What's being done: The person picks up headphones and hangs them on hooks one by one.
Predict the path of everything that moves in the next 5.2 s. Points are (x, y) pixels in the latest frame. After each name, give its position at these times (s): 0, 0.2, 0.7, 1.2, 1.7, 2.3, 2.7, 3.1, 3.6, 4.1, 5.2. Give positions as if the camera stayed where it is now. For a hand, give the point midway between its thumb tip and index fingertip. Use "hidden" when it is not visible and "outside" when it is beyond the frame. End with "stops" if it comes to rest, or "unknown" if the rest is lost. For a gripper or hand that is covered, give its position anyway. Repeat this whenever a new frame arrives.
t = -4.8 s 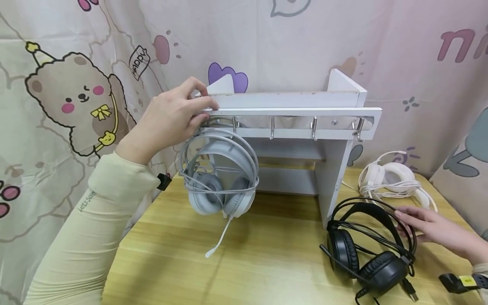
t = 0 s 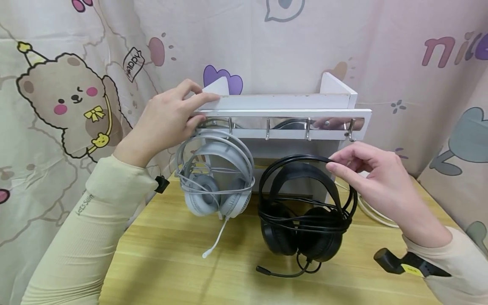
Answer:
black headset: (305, 213) (301, 210) (297, 200) (294, 191) (292, 191) (291, 185) (290, 179) stops
right hand: (327, 167) (325, 162) (320, 149) (316, 140) (313, 136) (311, 143) (313, 148) (313, 147) (320, 143) (329, 144) (371, 128)

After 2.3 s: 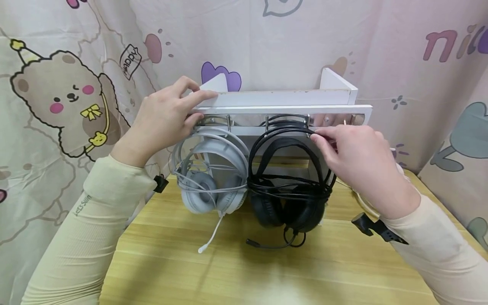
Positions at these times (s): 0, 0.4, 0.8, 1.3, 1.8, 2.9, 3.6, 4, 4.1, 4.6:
right hand: (310, 140) (313, 145) (313, 144) (320, 140) (329, 141) (372, 124) (394, 122) (407, 126) (410, 128) (420, 142)

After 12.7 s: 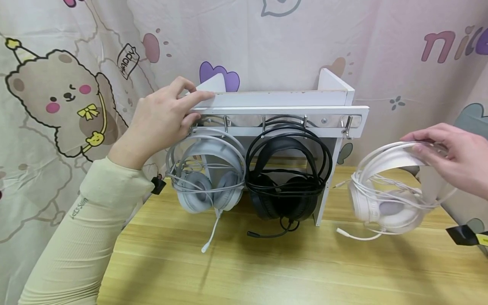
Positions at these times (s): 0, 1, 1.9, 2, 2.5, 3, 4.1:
white headset: (396, 190) (396, 185) (387, 176) (386, 175) (383, 171) (367, 176) (366, 175)
right hand: (410, 144) (408, 129) (397, 119) (396, 118) (389, 110) (382, 122) unknown

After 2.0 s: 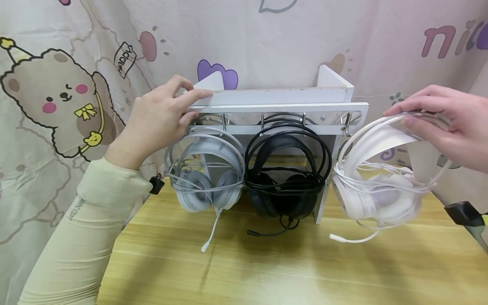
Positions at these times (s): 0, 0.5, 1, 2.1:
white headset: (386, 172) (383, 168) (367, 173) (366, 172)
right hand: (396, 115) (389, 107) (382, 119) unknown

